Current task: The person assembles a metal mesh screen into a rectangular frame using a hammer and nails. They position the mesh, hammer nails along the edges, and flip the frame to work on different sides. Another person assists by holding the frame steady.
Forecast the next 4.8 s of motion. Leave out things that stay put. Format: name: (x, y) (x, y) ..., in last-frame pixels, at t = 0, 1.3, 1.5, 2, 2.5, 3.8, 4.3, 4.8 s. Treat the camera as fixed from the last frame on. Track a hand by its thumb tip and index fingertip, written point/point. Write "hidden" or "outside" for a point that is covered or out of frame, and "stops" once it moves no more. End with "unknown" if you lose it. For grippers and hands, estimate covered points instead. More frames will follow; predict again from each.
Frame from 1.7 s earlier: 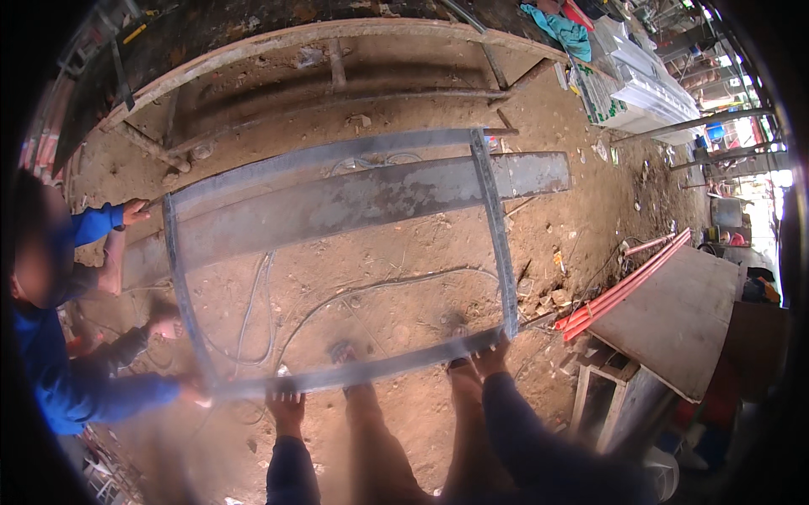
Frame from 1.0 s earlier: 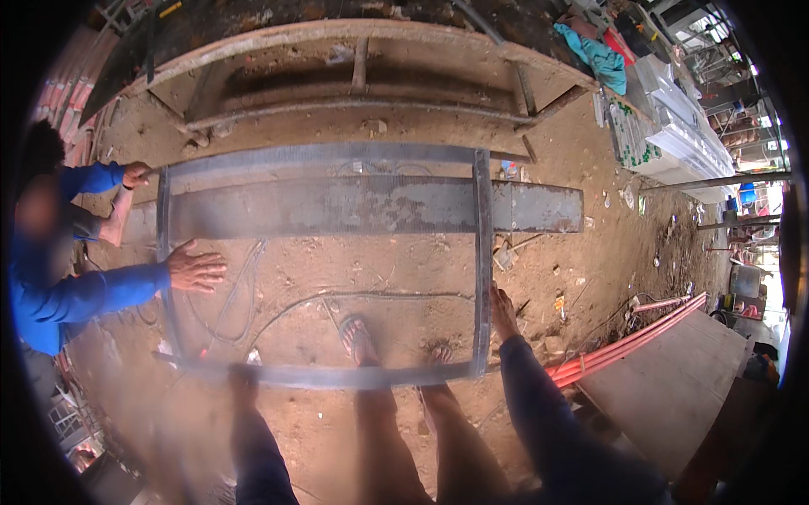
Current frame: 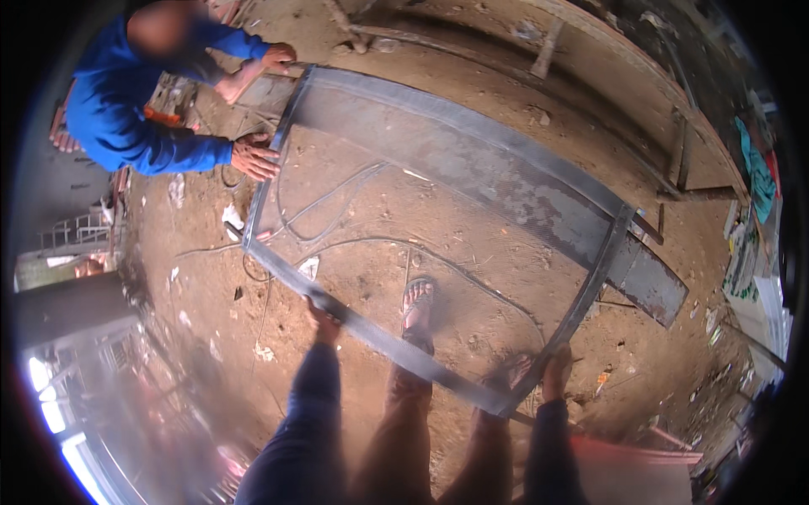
rectangular metal frame with mesh screen: (436, 227) (451, 244) (448, 245) (471, 233) (486, 199) (486, 146) (501, 136) (497, 118)
left hand: (304, 294)/(325, 299) (423, 342)/(432, 344) (419, 344)/(425, 346) (452, 329)/(452, 326) (473, 284)/(474, 284) (453, 255)/(455, 252) (498, 261)/(496, 260) (472, 208)/(474, 212)
right hand: (562, 344)/(560, 342) (588, 463)/(590, 463) (578, 417)/(583, 410) (561, 395)/(564, 389) (595, 348)/(596, 346) (606, 348)/(605, 345) (627, 344)/(626, 343) (614, 303)/(622, 298)

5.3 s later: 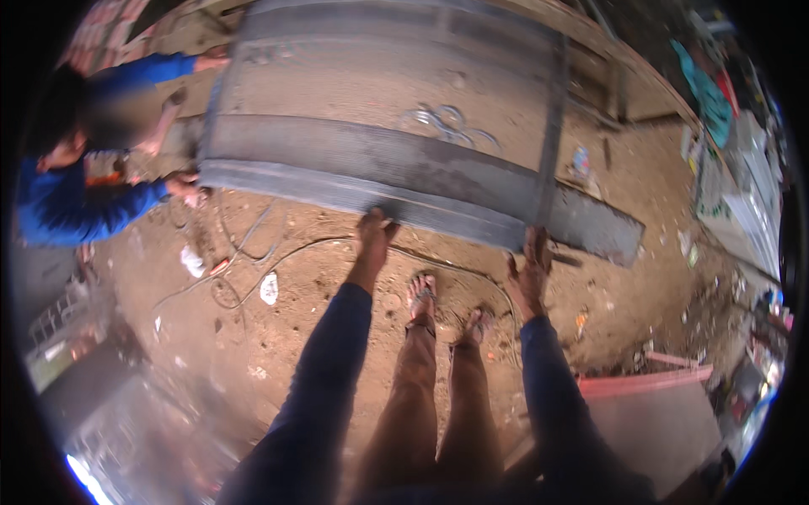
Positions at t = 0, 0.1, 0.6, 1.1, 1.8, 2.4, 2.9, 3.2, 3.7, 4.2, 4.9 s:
rectangular metal frame with mesh screen: (386, 107) (390, 108) (393, 105) (384, 103) (393, 130) (382, 117) (377, 111) stops
long flat metal strip: (699, 111) (699, 111) (699, 111) (699, 111) (699, 111) (703, 70) (701, 37) (716, 39) hidden (452, 350) (325, 265)
left hand: (376, 207)/(382, 204) (377, 209)/(383, 205) (377, 211)/(381, 210) (384, 209)/(381, 213) (451, 245)/(421, 238) (476, 243)/(459, 224) (511, 214)/(497, 197) (673, 72)/(649, 61) unknown
right hand: (508, 255)/(531, 226) (508, 258)/(533, 227) (510, 264)/(534, 232) (517, 261)/(536, 230) (604, 219)/(607, 196) (693, 124)/(704, 119) (701, 130)/(689, 133) (744, 222)/(729, 248) unknown

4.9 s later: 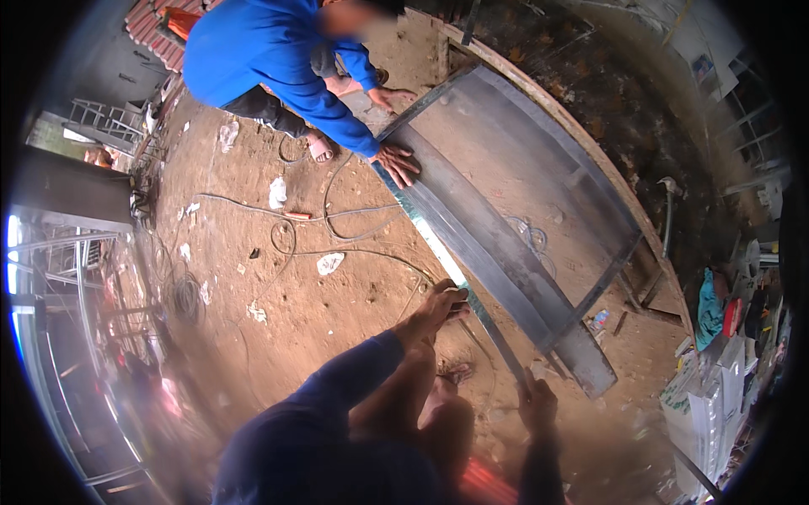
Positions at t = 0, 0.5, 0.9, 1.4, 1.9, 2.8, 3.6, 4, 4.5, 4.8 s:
rectangular metal frame with mesh screen: (518, 202) (518, 202) (518, 202) (518, 202) (533, 228) (546, 228) stops
long flat metal strip: (463, 285) (437, 250) (460, 253) (483, 268) (506, 295) (500, 290) stops
left hand: (464, 290)/(462, 291) (438, 254)/(439, 252) (445, 243)/(444, 243) (484, 287)/(501, 276) (489, 291)/(503, 283) (491, 277)/(502, 275) stops
right hand: (519, 387)/(527, 369) (497, 328)/(501, 312) (504, 313)/(510, 297) (506, 312)/(511, 296) (553, 374)/(558, 366) (547, 356)/(551, 351) stops

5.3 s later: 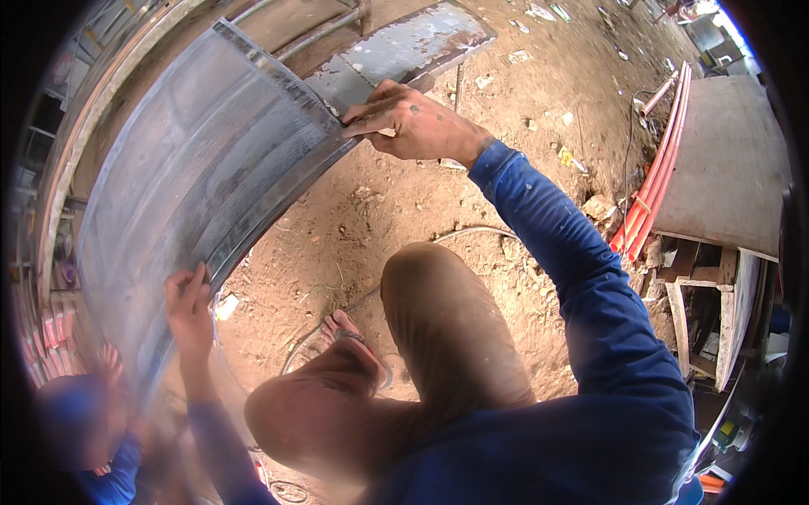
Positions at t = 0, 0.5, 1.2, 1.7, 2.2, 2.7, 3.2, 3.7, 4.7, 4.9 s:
rectangular metal frame with mesh screen: (187, 168) (188, 168) (182, 185) (182, 190) (172, 194) (184, 186) (185, 181) (187, 175) (208, 152) (210, 151)
long flat metal strip: (212, 270) (213, 271) (212, 272) (212, 274) (201, 283) (228, 265) (235, 260) (232, 257) (247, 236) (249, 234)
left hand: (203, 287)/(201, 268) (205, 285)/(202, 267) (207, 286)/(205, 269) (207, 287)/(207, 270) (288, 219)/(278, 182) (316, 179)/(317, 160) (314, 181)/(317, 161) (317, 181)/(317, 161) (315, 181)/(313, 165) (315, 179)/(312, 166)

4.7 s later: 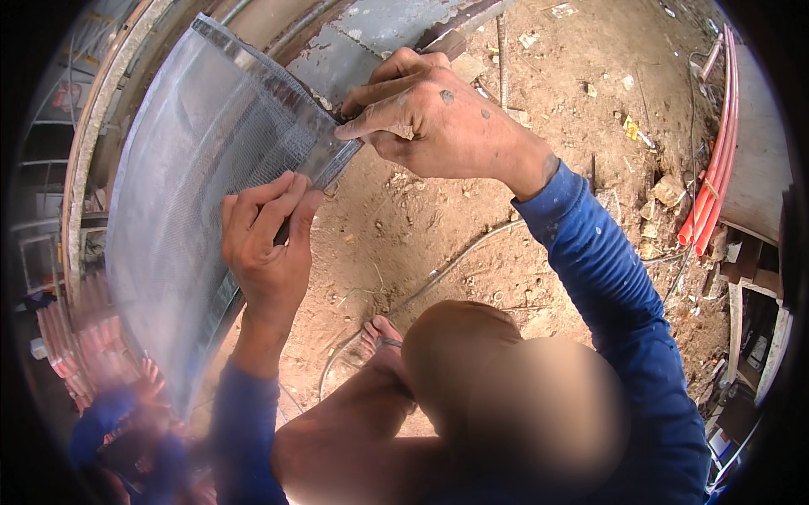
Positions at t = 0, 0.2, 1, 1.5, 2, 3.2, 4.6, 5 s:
rectangular metal frame with mesh screen: (190, 177) (190, 176) (190, 183) (193, 181) (203, 185) (210, 189) (203, 201) (205, 199)
long flat metal strip: (230, 290) (232, 291) (238, 278) (246, 274) (248, 280) (230, 305) (221, 320) (223, 316)
left hand: (313, 199)/(305, 181) (312, 197)/(304, 182) (335, 163)/(329, 146) (337, 164)/(332, 151) (338, 159)/(332, 153) (330, 161)/(326, 150) (348, 162)/(317, 152) (346, 159)/(299, 133)
right hand: (382, 136)/(351, 131) (382, 136)/(352, 130) (382, 139)/(349, 133) (381, 138)/(349, 136) (381, 135)/(357, 125) (363, 124)/(369, 118) (357, 127)/(365, 117) (354, 129)/(375, 106)

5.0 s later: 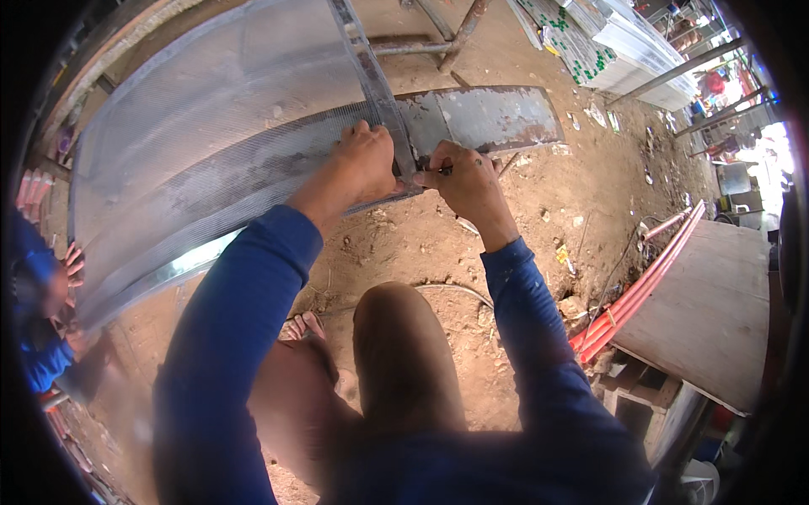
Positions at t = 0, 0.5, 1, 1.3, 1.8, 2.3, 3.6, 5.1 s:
rectangular metal frame with mesh screen: (215, 133) (229, 159) (202, 179) (220, 182) stops
long flat metal strip: (221, 247) (223, 254) (176, 257) (187, 252) stops
claw hammer with metal handle: hidden hidden outside outside outside (505, 205) (468, 226) (453, 236)
left hand: (397, 189)/(372, 150) (401, 199)/(361, 120) (397, 204)/(356, 128) (396, 211)/(354, 135) (401, 209)/(361, 133) (401, 203)/(367, 129) (395, 196)/(361, 120) (386, 198)/(364, 125)
right hand: (419, 177)/(438, 171) (429, 190)/(446, 187) (422, 171)/(442, 170) outside outside (479, 235)/(488, 239) (451, 247)/(456, 245) (450, 260)/(446, 240)

